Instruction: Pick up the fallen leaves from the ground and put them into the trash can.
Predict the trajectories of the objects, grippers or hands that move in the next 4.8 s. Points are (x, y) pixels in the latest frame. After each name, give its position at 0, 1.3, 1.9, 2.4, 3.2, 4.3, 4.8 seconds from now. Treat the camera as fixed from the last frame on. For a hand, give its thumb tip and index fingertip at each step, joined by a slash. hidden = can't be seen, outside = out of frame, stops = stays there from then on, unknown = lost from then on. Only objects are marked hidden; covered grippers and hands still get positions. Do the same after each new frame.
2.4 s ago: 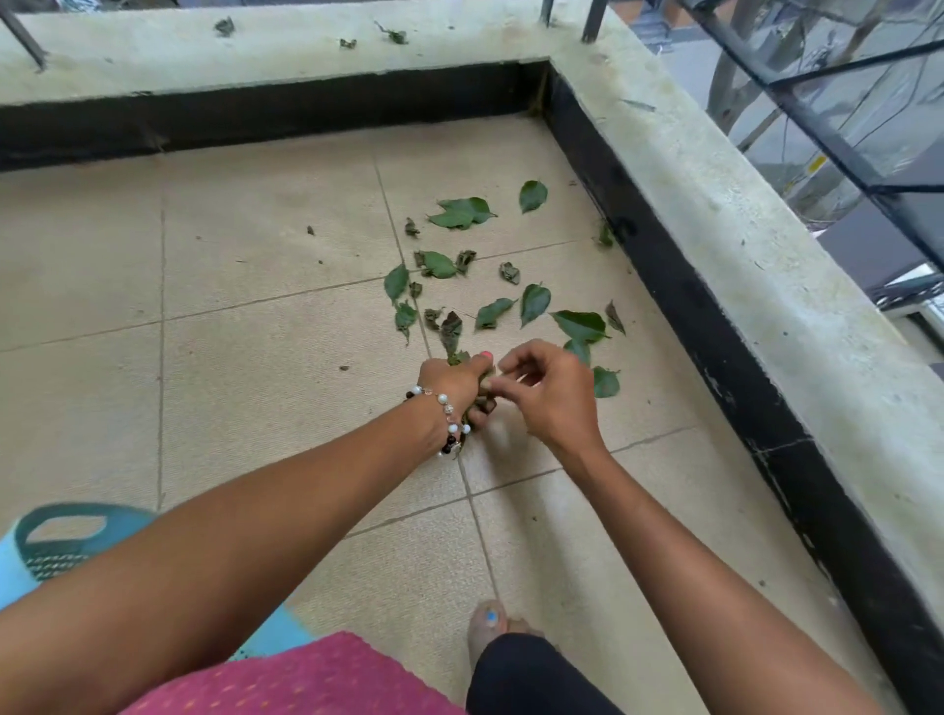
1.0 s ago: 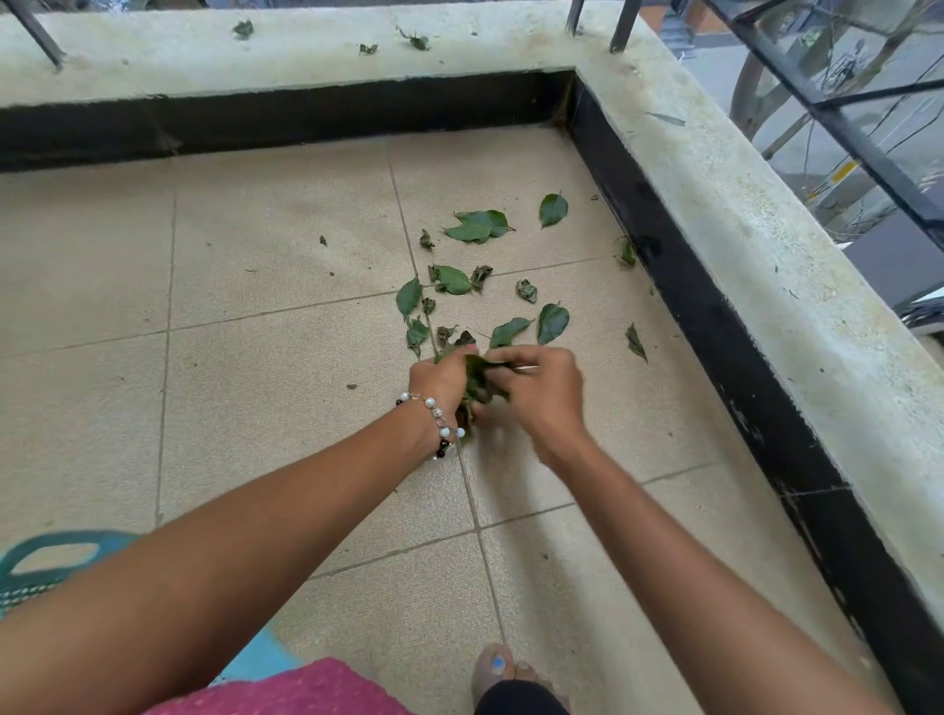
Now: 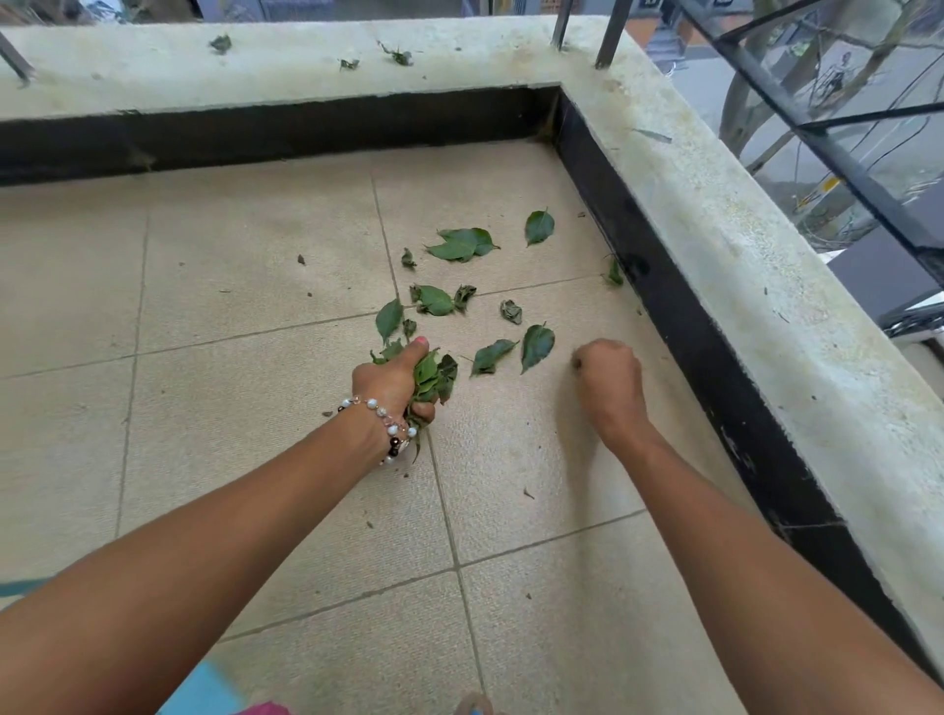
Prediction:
bunch of green leaves: (428, 377) (388, 409) (325, 392) (294, 391) (288, 399) (344, 394) (352, 413)
left hand: (432, 341)/(421, 367) (382, 361)/(397, 370) (317, 367)/(314, 380) (284, 365)/(282, 378) (272, 371)/(275, 388) (342, 348)/(350, 375) (368, 361)/(369, 397)
right hand: (604, 368)/(583, 372) (397, 406)/(371, 373) (424, 370)/(410, 359) (393, 379)/(370, 336) (370, 383)/(363, 385) (375, 403)/(384, 390) (416, 423)/(423, 444)

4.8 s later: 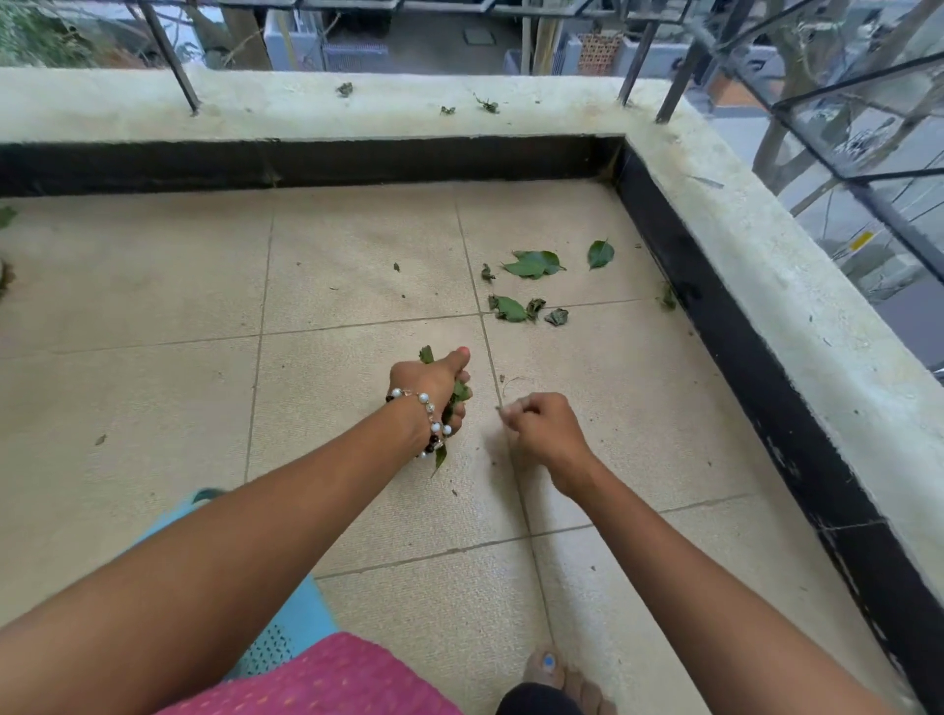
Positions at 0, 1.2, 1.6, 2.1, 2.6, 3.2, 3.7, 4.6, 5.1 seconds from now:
bunch of green leaves: (451, 392) (508, 274) (452, 260) (438, 278) (433, 294) (477, 276) (455, 284) (403, 313) (389, 313)
overlapping green leaves: (533, 264) (533, 264) (526, 267) (496, 257) (499, 265) (492, 261) hidden hidden hidden
green leaf with dried scraps: (510, 308) (510, 308) (510, 308) (510, 308) (510, 308) (510, 309) (510, 310) (463, 339) (486, 318)
left hand: (468, 350)/(467, 379) (526, 239)/(520, 264) (464, 221)/(470, 242) (450, 235)/(456, 258) (448, 254)/(451, 280) (487, 249)/(482, 269) (465, 260)/(456, 278) (408, 291)/(403, 306) (393, 287)/(387, 303)
right hand: (501, 407)/(509, 423) (637, 285)/(633, 282) (539, 245)/(570, 241) (499, 253)/(497, 236) (500, 261)/(500, 263) (474, 281)/(459, 278) (519, 315)/(544, 295) (475, 357)/(467, 355) (499, 326)/(489, 327)

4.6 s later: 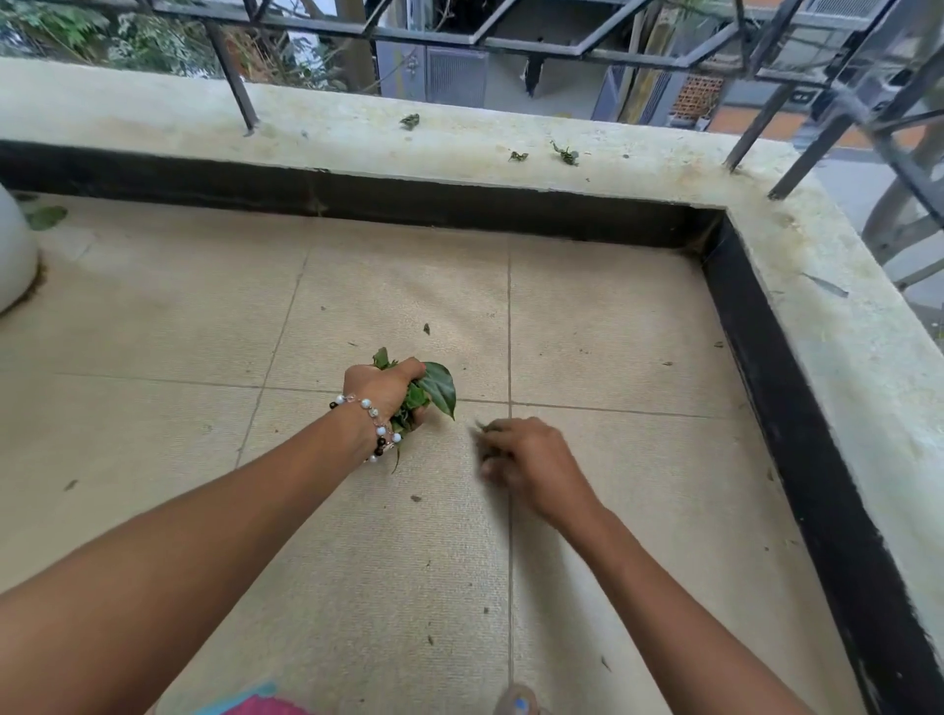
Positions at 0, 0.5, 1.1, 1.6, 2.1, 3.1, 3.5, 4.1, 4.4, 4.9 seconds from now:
bunch of green leaves: (420, 389) (404, 387) (360, 375) (399, 370) (567, 405) hidden hidden hidden hidden hidden
green leaf with dried scraps: (482, 433) (517, 408) (425, 310) (447, 328) hidden hidden hidden hidden hidden hidden
left hand: (428, 369)/(420, 385) (411, 364)/(401, 380) (361, 353)/(354, 369) (400, 348)/(393, 361) (570, 370)/(583, 383) unknown
right hand: (491, 462)/(483, 456) (529, 423)/(518, 420) (434, 316)/(420, 311) (453, 336)/(448, 326) (595, 384)/(596, 368) unknown

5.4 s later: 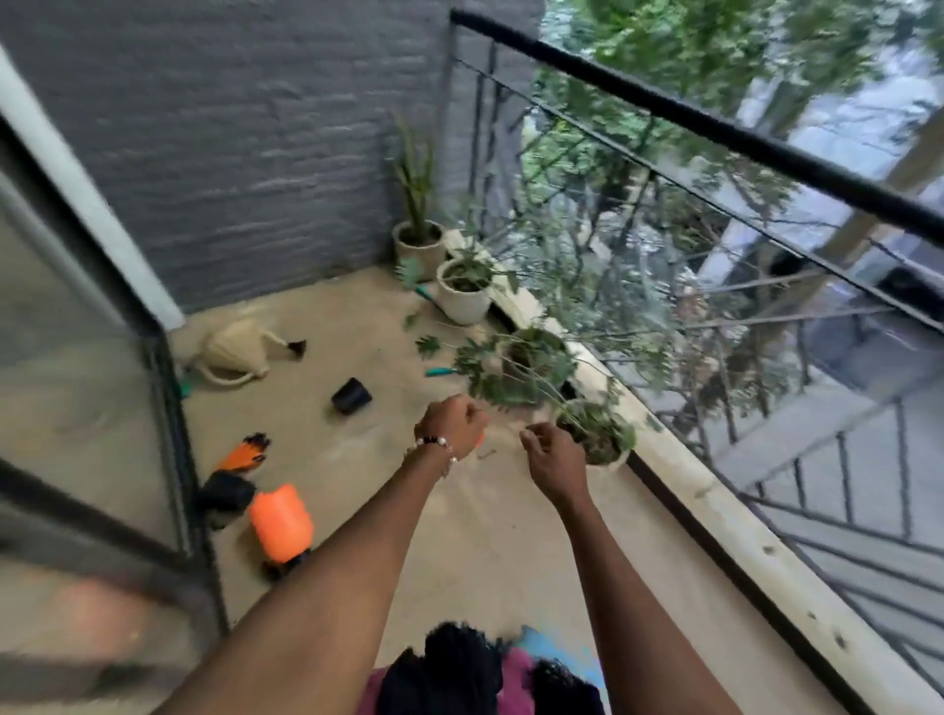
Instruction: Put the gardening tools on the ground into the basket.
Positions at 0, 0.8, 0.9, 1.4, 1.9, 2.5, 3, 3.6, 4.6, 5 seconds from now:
beige watering can: (236, 351) (236, 351) (236, 351) (236, 351) (236, 351) (236, 351) (236, 351) (227, 318) (291, 197) (384, 191)
left hand: (481, 417)/(480, 415) (317, 340)/(308, 339) (299, 333)/(292, 333) (216, 278)/(214, 279) (200, 267)/(198, 272) (228, 325)/(223, 328) (246, 383)/(240, 373) (227, 338)/(235, 338) (284, 180)/(297, 181) (390, 174)/(392, 178)
right hand: (524, 434)/(524, 441) (366, 303)/(366, 311) (348, 300)/(348, 307) (264, 247)/(266, 253) (249, 238)/(245, 245) (259, 302)/(252, 303) (265, 365)/(272, 361) (250, 328)/(263, 330) (300, 177)/(304, 194) (396, 164)/(403, 195)

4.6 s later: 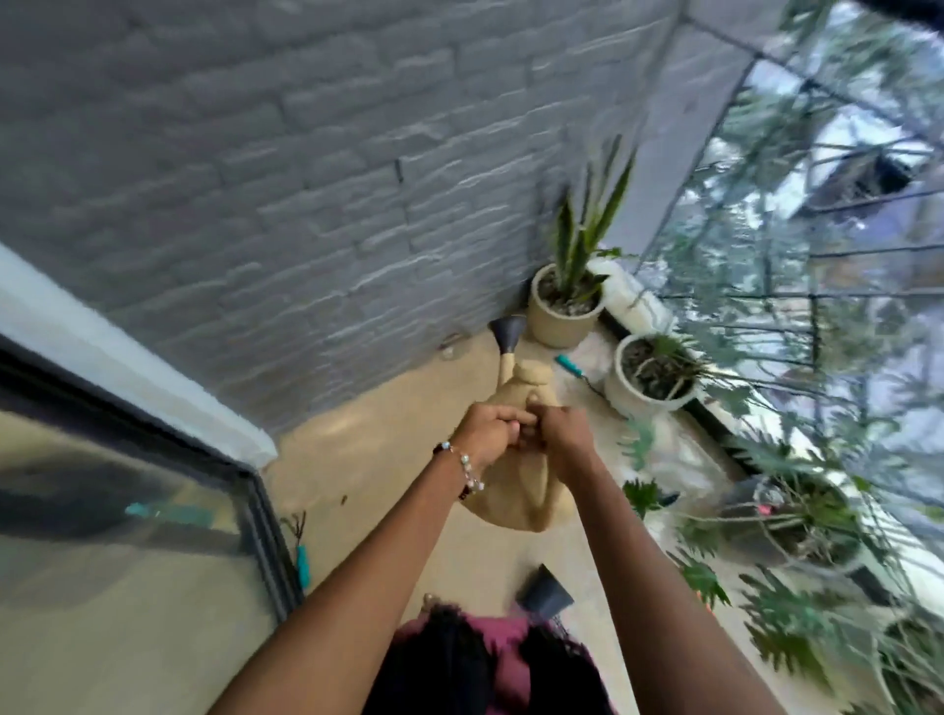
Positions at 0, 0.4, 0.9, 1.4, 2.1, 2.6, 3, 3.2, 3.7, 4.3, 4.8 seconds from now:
beige watering can: (519, 457) (825, 559) outside outside outside outside outside outside outside outside outside
left hand: (508, 435)/(531, 427) (803, 476)/(773, 451) outside outside outside unknown
right hand: (524, 405)/(527, 426) (933, 554)/(923, 609) outside outside outside unknown

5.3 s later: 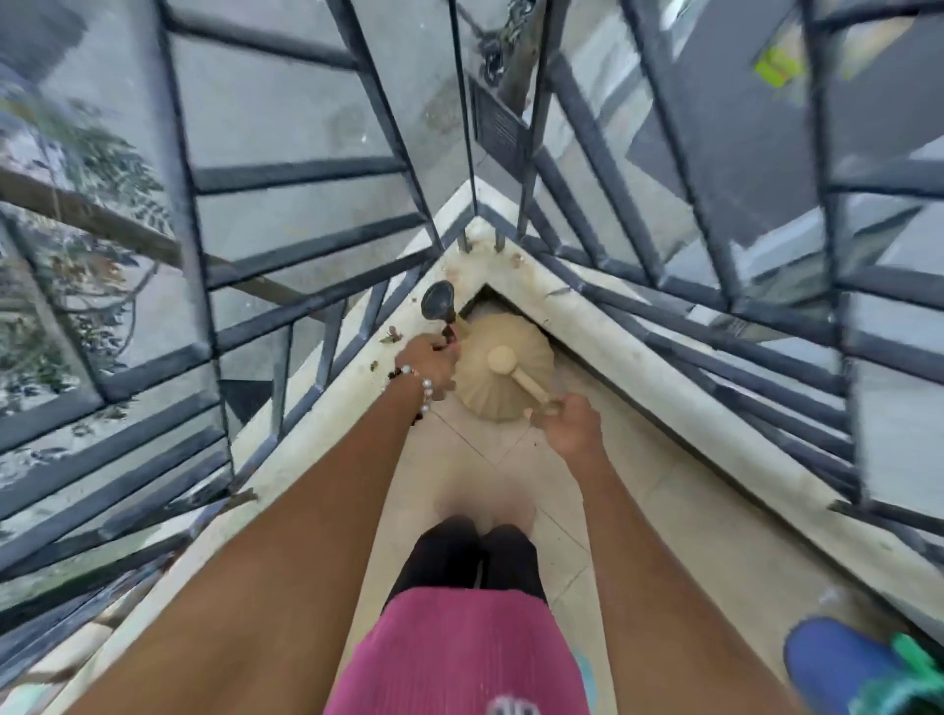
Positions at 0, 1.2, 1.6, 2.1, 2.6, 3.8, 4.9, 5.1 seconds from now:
left hand: (455, 348)/(451, 354) outside outside outside outside outside outside outside
right hand: (524, 413)/(540, 405) outside outside outside outside outside outside outside

